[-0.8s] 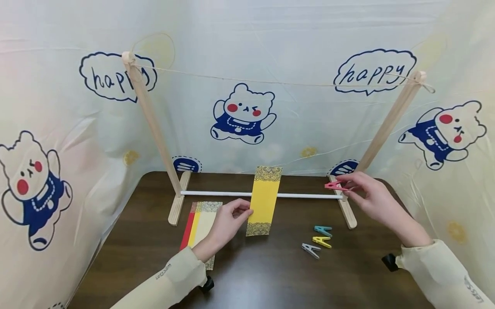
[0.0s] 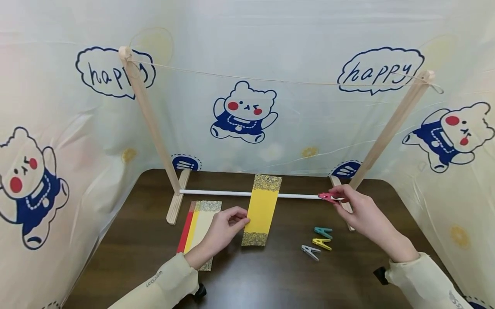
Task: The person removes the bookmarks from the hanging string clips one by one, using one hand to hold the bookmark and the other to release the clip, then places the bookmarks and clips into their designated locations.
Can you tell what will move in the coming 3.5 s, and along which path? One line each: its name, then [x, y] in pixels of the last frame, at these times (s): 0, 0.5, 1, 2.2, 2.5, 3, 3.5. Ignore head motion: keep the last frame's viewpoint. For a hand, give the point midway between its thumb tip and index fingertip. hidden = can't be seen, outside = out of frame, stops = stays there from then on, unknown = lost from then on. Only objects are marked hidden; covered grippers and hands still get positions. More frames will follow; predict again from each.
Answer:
yellow bookmark with patterned ends: [261, 211] [258, 213] [257, 217] [226, 224] [219, 229] [212, 230] [210, 233]
red clothespin: [328, 197] [325, 204] [323, 210] [306, 234] [305, 236] [299, 242] [297, 246]
left hand: [244, 220] [240, 222] [240, 226] [209, 229] [202, 231] [194, 232] [192, 234]
right hand: [325, 202] [322, 208] [318, 213] [299, 237] [298, 240] [292, 245] [291, 248]

